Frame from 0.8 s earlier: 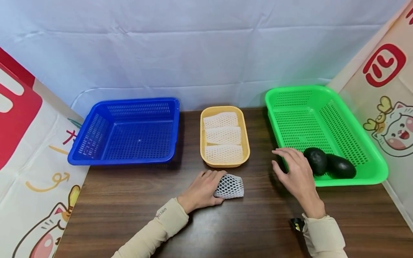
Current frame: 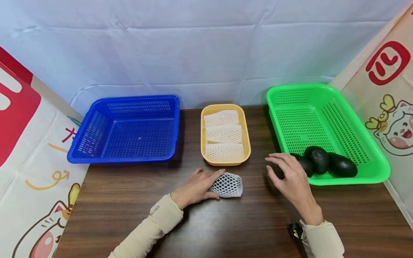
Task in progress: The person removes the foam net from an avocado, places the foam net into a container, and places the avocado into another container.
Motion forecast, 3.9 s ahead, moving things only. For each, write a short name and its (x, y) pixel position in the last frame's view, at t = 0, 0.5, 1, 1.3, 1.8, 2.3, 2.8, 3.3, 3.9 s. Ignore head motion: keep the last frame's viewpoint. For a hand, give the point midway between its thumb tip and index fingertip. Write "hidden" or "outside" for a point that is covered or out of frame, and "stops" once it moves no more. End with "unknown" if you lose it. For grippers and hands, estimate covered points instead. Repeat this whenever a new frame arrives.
white foam net: (226, 185) (222, 184) (220, 184) (219, 183) (219, 185) (222, 183) (223, 167) (223, 141) (229, 140)
dark green avocado: (225, 185) (226, 184) (225, 184) (227, 183) (230, 184) (236, 184) (255, 165) (297, 140) (298, 141)
left hand: (227, 184) (222, 184) (221, 184) (221, 183) (219, 182) (220, 179) (214, 163) (214, 137) (224, 138)
right hand: (272, 163) (257, 171) (236, 182) (233, 183) (230, 184) (236, 180) (260, 165) (300, 139) (302, 138)

